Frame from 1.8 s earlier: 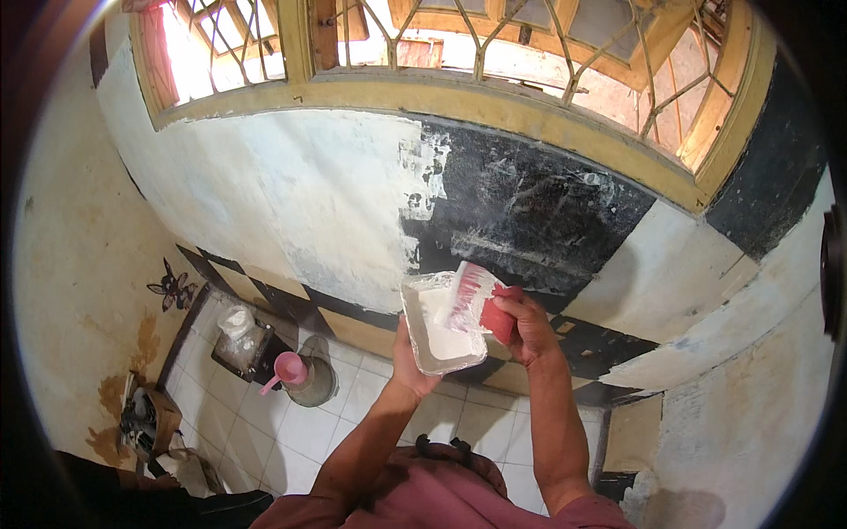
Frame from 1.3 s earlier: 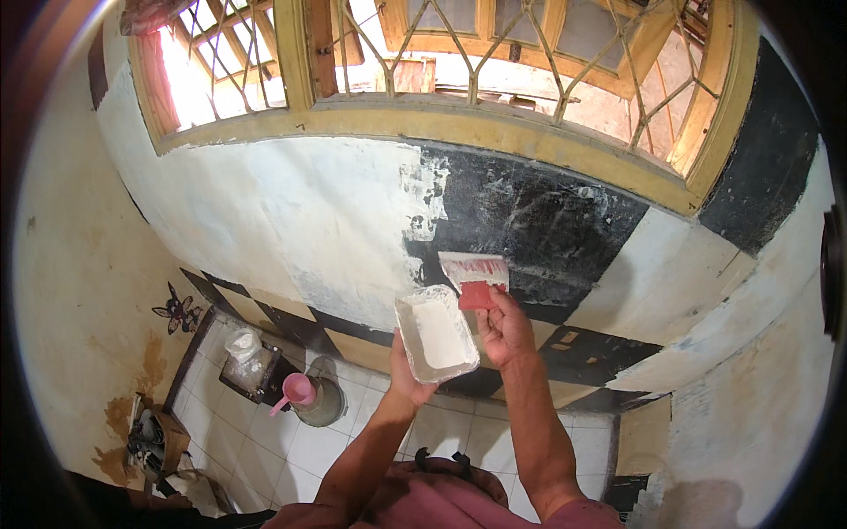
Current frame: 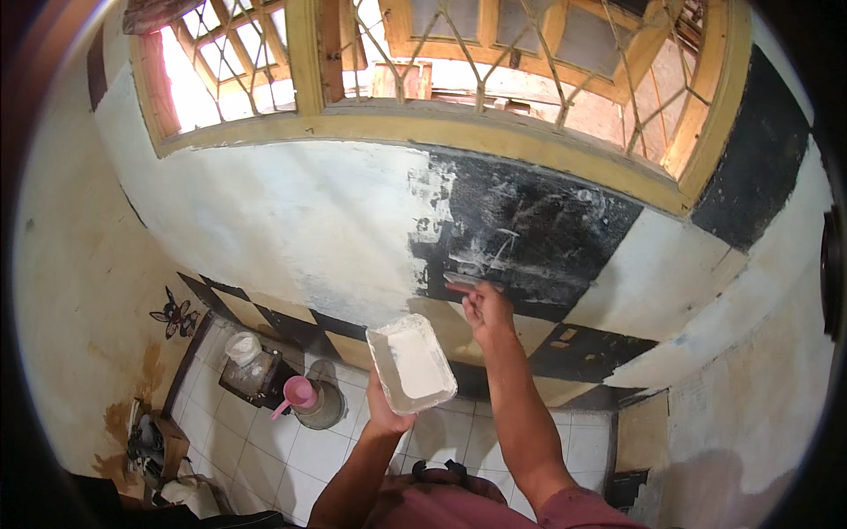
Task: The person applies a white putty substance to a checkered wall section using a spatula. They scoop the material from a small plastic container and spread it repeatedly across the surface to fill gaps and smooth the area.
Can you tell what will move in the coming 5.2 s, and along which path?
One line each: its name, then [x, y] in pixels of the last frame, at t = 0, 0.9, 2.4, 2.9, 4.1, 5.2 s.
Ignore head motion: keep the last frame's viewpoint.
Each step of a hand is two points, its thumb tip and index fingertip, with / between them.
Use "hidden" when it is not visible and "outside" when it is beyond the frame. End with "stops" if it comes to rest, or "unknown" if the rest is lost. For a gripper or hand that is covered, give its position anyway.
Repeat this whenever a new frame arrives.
white plastic putty container: [412, 364] [406, 364] [426, 365] [419, 366] [422, 366] [434, 364]
red plastic putty spatula: [464, 283] [463, 237] [453, 275] [497, 252] [482, 205] [514, 258]
left hand: [380, 357]/[410, 341] [374, 358]/[405, 341] [397, 358]/[426, 343] [390, 359]/[419, 342] [388, 360]/[419, 343] [404, 354]/[435, 339]
right hand: [481, 275]/[482, 283] [483, 236]/[479, 245] [469, 266]/[466, 271] [505, 259]/[496, 265] [460, 238]/[462, 222] [519, 275]/[513, 254]

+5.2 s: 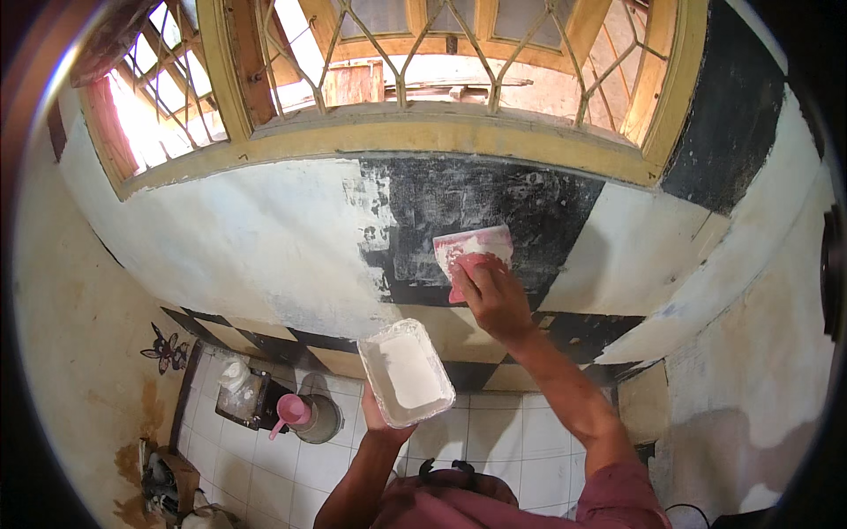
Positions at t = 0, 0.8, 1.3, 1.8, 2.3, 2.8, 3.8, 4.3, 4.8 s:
white plastic putty container: [406, 373] [444, 371] [443, 382] [401, 398] [404, 393] [401, 383] [431, 387] [423, 383] [423, 378]
red plastic putty spatula: [472, 255] [544, 208] [606, 241] [362, 217] [582, 205] [368, 251] [427, 379] [451, 357] [459, 360]
left hand: [374, 366]/[404, 347] [409, 368]/[439, 350] [411, 377]/[442, 355] [377, 393]/[401, 369] [373, 390]/[397, 367] [369, 381]/[398, 358] [394, 380]/[424, 361] stops
right hand: [480, 272]/[470, 251] [530, 252]/[528, 228] [589, 249]/[601, 232] [351, 245]/[356, 223] [543, 212]/[552, 202] [365, 269]/[370, 261] [432, 373]/[423, 358] [468, 358]/[474, 348] [479, 351]/[474, 337]

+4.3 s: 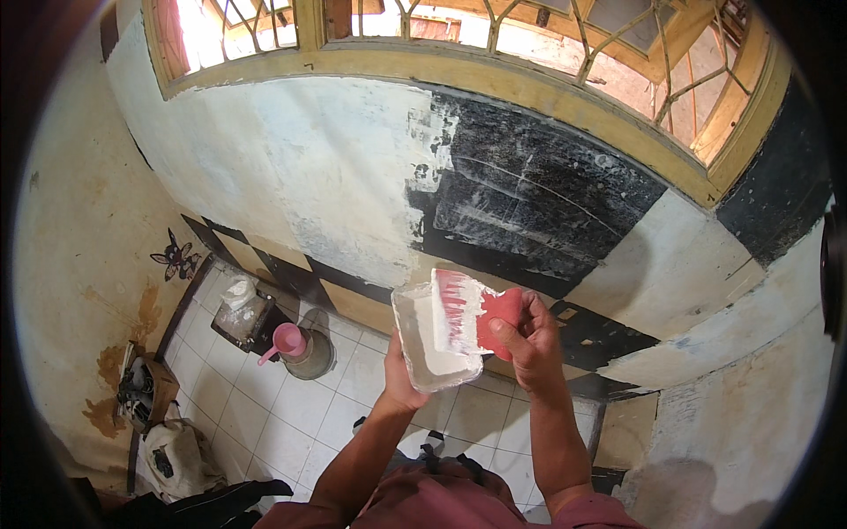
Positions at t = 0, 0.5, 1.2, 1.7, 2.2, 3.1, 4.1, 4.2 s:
white plastic putty container: [434, 339] [436, 334] [416, 337] [396, 344] [399, 344] [390, 347] stops
red plastic putty spatula: [475, 316] [478, 324] [476, 264] [460, 219] [463, 250] [438, 262] [450, 273] [454, 272]
left hand: [403, 322]/[442, 309] [405, 323]/[441, 309] [384, 328]/[415, 310] [362, 335]/[394, 315] [358, 338]/[391, 319] [352, 341]/[387, 323] [355, 334]/[384, 314] [358, 333]/[388, 313]
right hand: [493, 322]/[501, 313] [501, 320]/[499, 305] [487, 281]/[486, 274] [485, 223]/[482, 218] [473, 250]/[474, 251] [451, 260]/[451, 262] [470, 263]/[468, 263] [475, 263]/[473, 265]

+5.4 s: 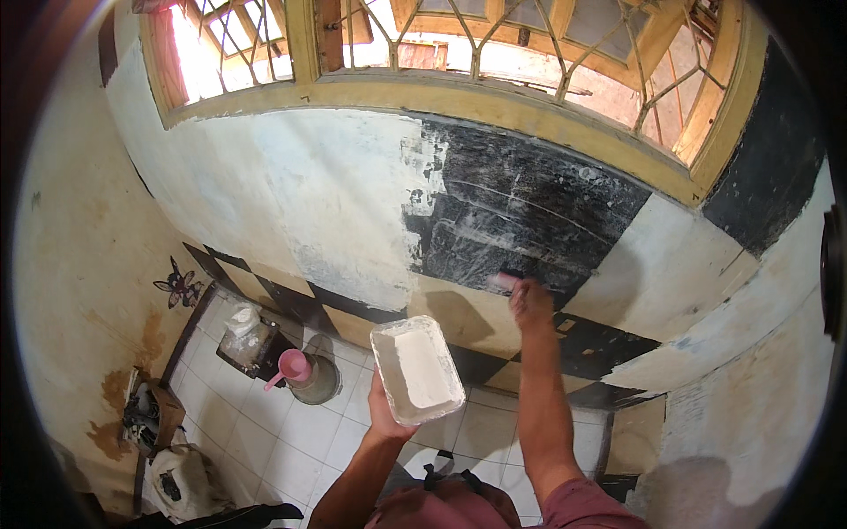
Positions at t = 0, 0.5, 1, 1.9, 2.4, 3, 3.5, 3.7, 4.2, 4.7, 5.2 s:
white plastic putty container: [417, 370] [445, 372] [430, 375] [393, 370] [393, 375] [384, 375] [383, 374] [394, 373] [417, 377] [420, 379] [433, 378]
red plastic putty spatula: [508, 282] [530, 288] [662, 219] [491, 166] [479, 209] [436, 179] [453, 177] [486, 207] [534, 218] [588, 201] [609, 184]
left hand: [384, 360]/[418, 343] [402, 361]/[440, 344] [399, 364]/[433, 347] [362, 362]/[393, 342] [359, 367]/[392, 347] [351, 368]/[381, 350] [346, 367]/[380, 345] [359, 365]/[396, 346] [382, 367]/[420, 349] [387, 369]/[422, 351] [402, 369]/[438, 352]
right hand: [528, 279]/[523, 281] [535, 282]/[531, 285] [652, 241]/[654, 236] [468, 206]/[469, 182] [465, 247]/[462, 227] [412, 230]/[415, 212] [431, 227]/[429, 217] [466, 240]/[464, 231] [511, 250]/[512, 240] [558, 242]/[557, 233] [576, 225]/[576, 210]

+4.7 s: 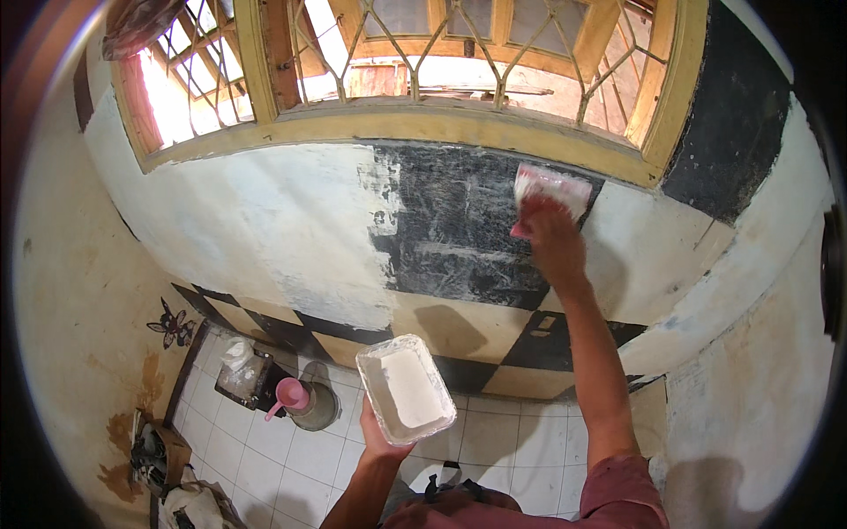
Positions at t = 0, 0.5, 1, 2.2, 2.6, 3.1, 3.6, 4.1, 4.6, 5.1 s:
white plastic putty container: [406, 389] [418, 387] [422, 393] [454, 386] [460, 391] [455, 386] [449, 380] [440, 380] [424, 390] [419, 393]
red plastic putty spatula: [549, 198] [566, 179] [503, 299] [460, 385] [456, 385] [493, 364] [500, 348] [483, 318] [475, 283] [475, 279]
left hand: [374, 382]/[406, 362] [388, 381]/[421, 361] [399, 384]/[427, 366] [424, 378]/[452, 361] [432, 381]/[457, 365] unknown
right hand: [525, 243]/[522, 234] [539, 223]/[536, 209] [495, 324]/[494, 318] [461, 380]/[448, 363] [450, 380]/[440, 364] [502, 357]/[498, 344] [519, 348]/[513, 337] [494, 324]/[489, 321] [485, 283]/[485, 280] [484, 284]/[484, 280]

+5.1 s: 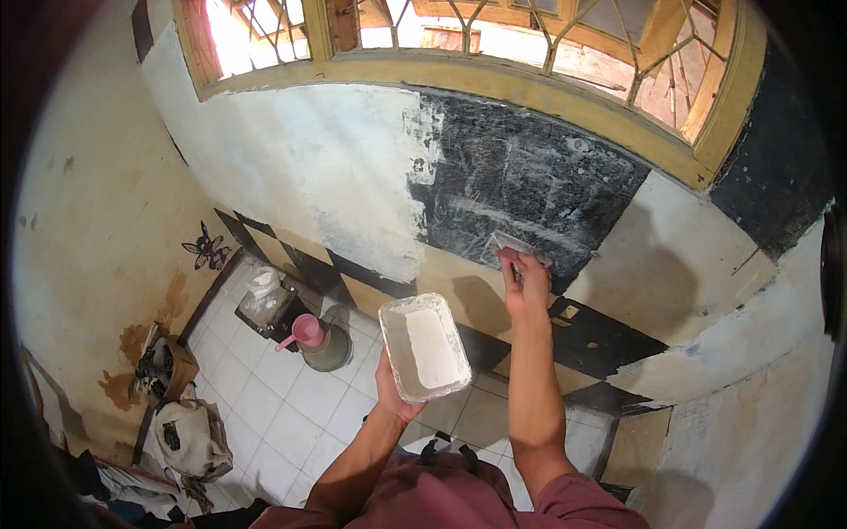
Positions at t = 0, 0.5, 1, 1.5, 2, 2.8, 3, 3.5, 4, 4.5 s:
white plastic putty container: [425, 346] [420, 349] [435, 341] [446, 340] [446, 341] [439, 341] [436, 341] [430, 340] [433, 341] [416, 337]
red plastic putty spatula: [512, 249] [515, 238] [543, 264] [563, 253] [568, 240] [538, 249] [569, 221] [525, 202] [498, 275] [559, 224]
left hand: [389, 338]/[426, 323] [390, 340]/[427, 323] [402, 333]/[435, 320] [414, 330]/[450, 315] stops
right hand: [520, 256]/[521, 253] [529, 236]/[528, 237] [551, 266]/[553, 266] [567, 256]/[569, 256] [573, 239]/[575, 245] [554, 245]/[557, 249] [569, 226]/[571, 224] [536, 192]/[544, 198] [504, 263]/[509, 262] [554, 217]/[558, 217]

